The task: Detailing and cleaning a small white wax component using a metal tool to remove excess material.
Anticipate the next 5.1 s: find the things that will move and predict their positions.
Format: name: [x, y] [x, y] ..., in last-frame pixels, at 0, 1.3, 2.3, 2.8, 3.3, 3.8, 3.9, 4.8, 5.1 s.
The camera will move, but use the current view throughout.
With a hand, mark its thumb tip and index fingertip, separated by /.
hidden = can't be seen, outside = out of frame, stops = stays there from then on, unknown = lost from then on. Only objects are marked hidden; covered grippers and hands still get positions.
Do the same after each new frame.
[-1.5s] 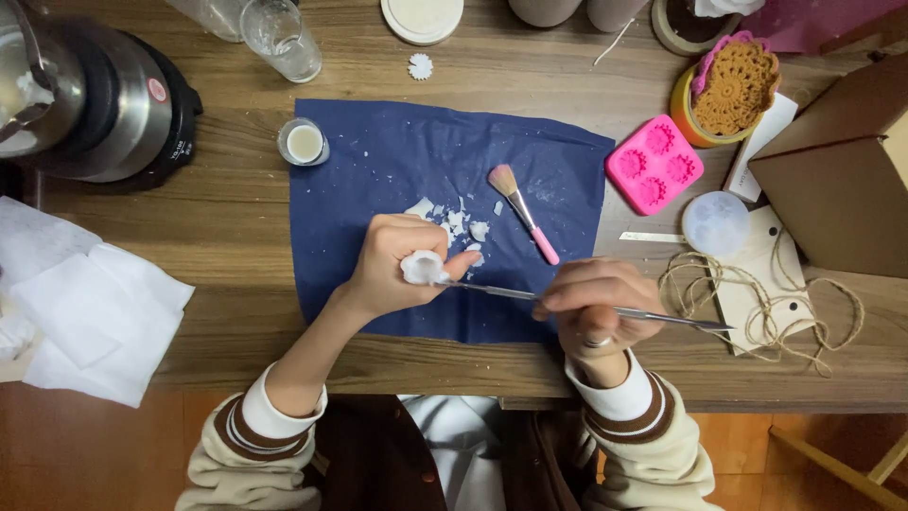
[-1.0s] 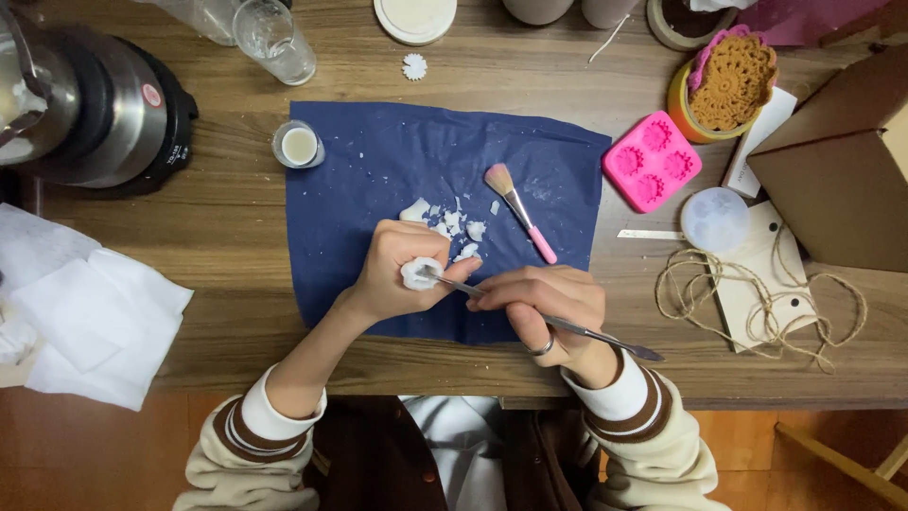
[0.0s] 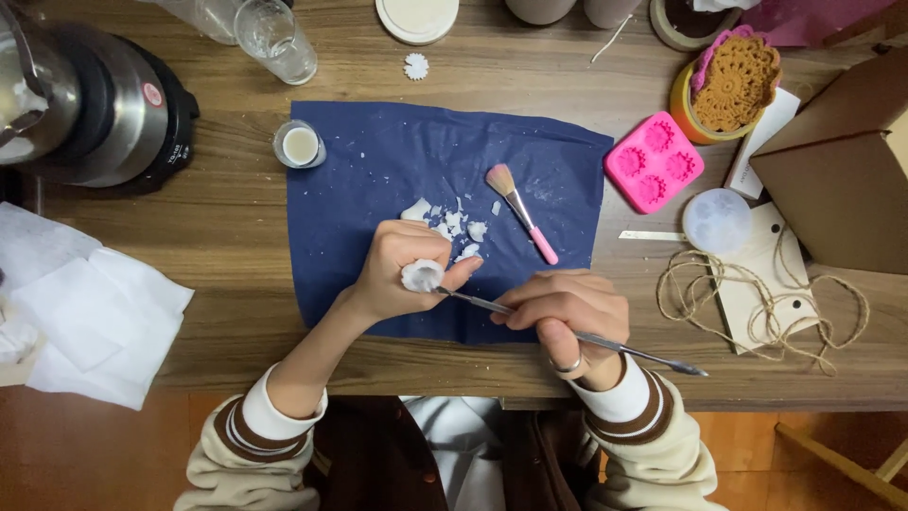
long metal sculpting tool: [567, 331] [566, 319] [547, 315] [540, 320] [557, 325] [520, 340] [530, 349] [516, 363] [513, 364]
left hand: [480, 257]/[422, 280] [464, 230]/[421, 266] [470, 232]/[422, 268] stops
right hand: [544, 318]/[508, 326] [560, 323]/[510, 311] [544, 318]/[500, 307] [533, 323]/[491, 316] [542, 324]/[500, 318] [488, 332]/[474, 317] [492, 342]/[479, 320] [480, 367]/[475, 331] [484, 378]/[476, 333]

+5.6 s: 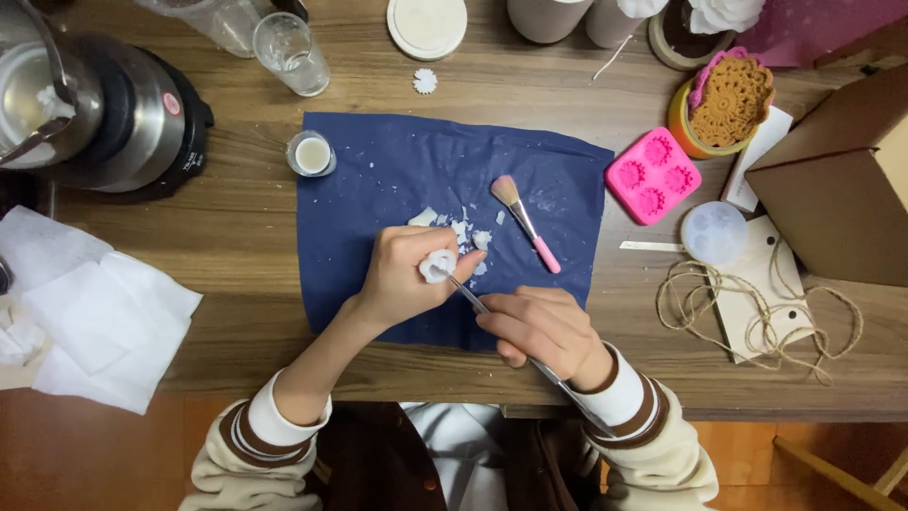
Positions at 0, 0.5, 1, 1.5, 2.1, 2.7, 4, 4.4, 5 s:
small white wax piece: [437, 265] [430, 270] [421, 274] [424, 276] [426, 273] [429, 277] [431, 275] [433, 270] [417, 273]
long metal sculpting tool: [526, 351] [539, 370] [525, 359] [522, 361] [530, 358] [538, 361] [516, 358] [525, 358] [538, 374]
left hand: [480, 249]/[436, 272] [480, 256]/[434, 272] [476, 250]/[426, 277] [476, 249]/[423, 278] [479, 250]/[427, 277] [481, 257]/[431, 281] [469, 238]/[427, 271] [466, 234]/[423, 274] [468, 244]/[414, 282]
right hand: [504, 351]/[480, 319] [517, 372]/[493, 345] [496, 341]/[464, 328] [487, 343]/[468, 333] [494, 345]/[470, 333] [499, 343]/[473, 336] [481, 342]/[461, 327] [502, 353]/[480, 331] [509, 369]/[476, 350]

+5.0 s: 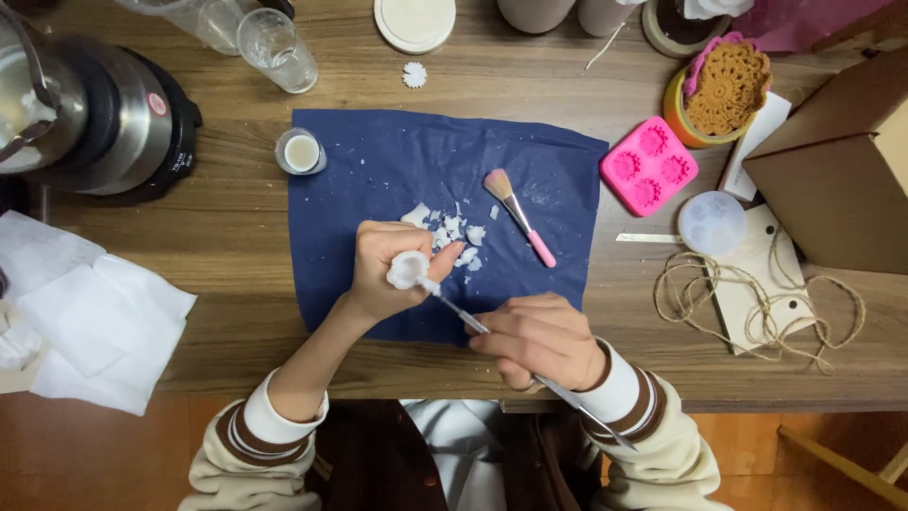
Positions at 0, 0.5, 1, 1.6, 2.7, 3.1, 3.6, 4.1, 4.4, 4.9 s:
small white wax piece: [409, 270] [408, 275] [372, 246] [396, 254] [411, 261] [422, 268] [415, 273] [421, 277] stops
long metal sculpting tool: [531, 369] [541, 354] [544, 305] [561, 310] [571, 294] [544, 335] [542, 345] [544, 330] [531, 339] [524, 336]
left hand: [460, 239]/[406, 279] [461, 246]/[407, 281] [430, 225]/[454, 211] [459, 241]/[467, 266] [469, 247]/[478, 261] [463, 239]/[437, 259] [453, 227]/[412, 270] [459, 231]/[413, 272] stops
right hand: [500, 365]/[469, 346] [521, 355]/[485, 335] [531, 297]/[507, 287] [530, 292]/[512, 289] [566, 290]/[544, 281] [512, 322]/[485, 314] [522, 336]/[483, 336] [527, 322]/[495, 332] [492, 317]/[471, 321] [488, 316]/[469, 324]

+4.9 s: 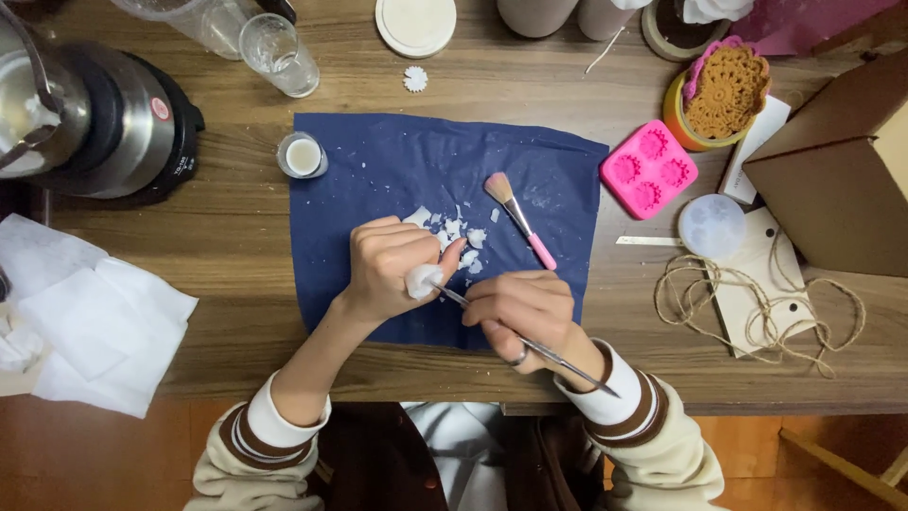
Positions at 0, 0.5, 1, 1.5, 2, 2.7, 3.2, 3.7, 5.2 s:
small white wax piece: [423, 280] [414, 276] [412, 274] [404, 247] [404, 275] [406, 264] [410, 279] [424, 281] [421, 275]
long metal sculpting tool: [525, 339] [511, 328] [522, 326] [541, 318] [526, 332] [544, 333] [522, 347] [535, 333] [531, 349]
left hand: [459, 237]/[416, 277] [452, 232]/[409, 272] [455, 228]/[407, 272] [454, 219]/[413, 255] [452, 234]/[406, 277] [446, 221]/[403, 268] [459, 237]/[411, 276] [463, 235]/[413, 277] [471, 255]/[420, 288]
right hand: [488, 320]/[469, 327] [480, 307]/[448, 309] [491, 304]/[455, 301] [511, 297]/[480, 304] [501, 313]/[460, 326] [516, 312]/[476, 320] [494, 325]/[459, 332] [502, 311]/[475, 321] [516, 344]/[468, 324]

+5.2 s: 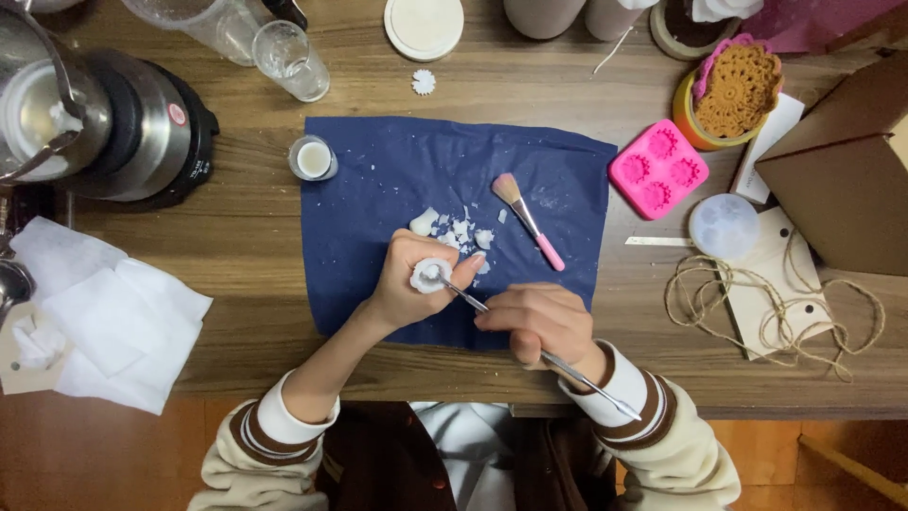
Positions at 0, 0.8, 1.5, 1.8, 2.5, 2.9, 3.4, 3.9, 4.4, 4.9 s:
small white wax piece: [430, 275] [434, 277] [387, 258] [394, 263] [403, 253] [399, 244] [398, 245] [400, 249] [398, 246] [403, 257]
long metal sculpting tool: [538, 349] [553, 335] [548, 315] [553, 315] [545, 322] [520, 307] [532, 315] [525, 320] [530, 315] [545, 287]
left hand: [479, 256]/[428, 288] [479, 250]/[432, 286] [447, 239]/[467, 255] [451, 240]/[472, 249] [460, 239]/[474, 253] [454, 230]/[462, 250] [456, 228]/[469, 245] [461, 231]/[472, 253] [455, 225]/[477, 227] [457, 231]/[473, 235]
right hand: [523, 343]/[476, 324] [558, 340]/[496, 321] [530, 292]/[519, 286] [541, 292]/[531, 289] [521, 312]/[510, 306] [516, 295]/[488, 308] [522, 305]/[498, 299] [510, 296]/[488, 301] [516, 301]/[497, 290] [549, 265]/[519, 264]

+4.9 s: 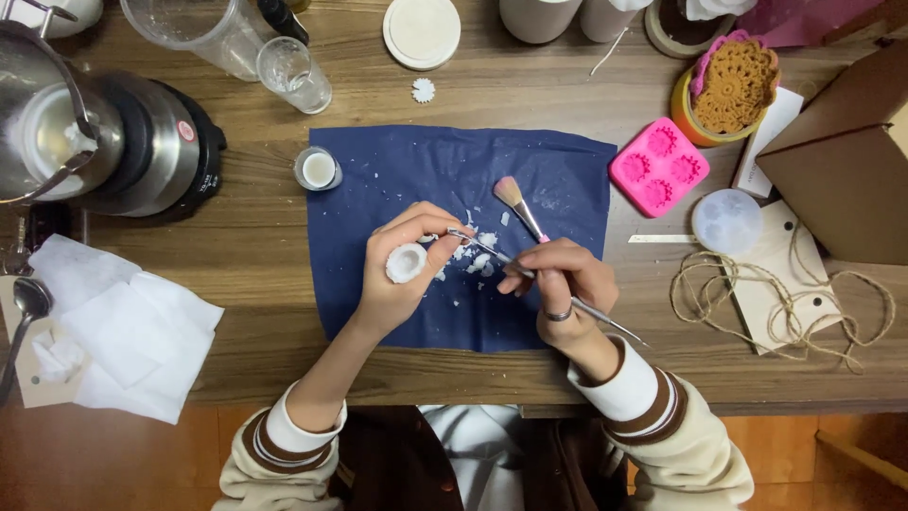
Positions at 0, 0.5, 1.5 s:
small white wax piece: [406, 261] [412, 263] [446, 234]
long metal sculpting tool: [548, 287] [545, 280] [531, 209]
left hand: [459, 234]/[474, 237] [465, 237]/[473, 242] [474, 255]/[468, 243]
right hand: [551, 265]/[522, 265] [552, 259]/[528, 257] [525, 199]/[504, 186]

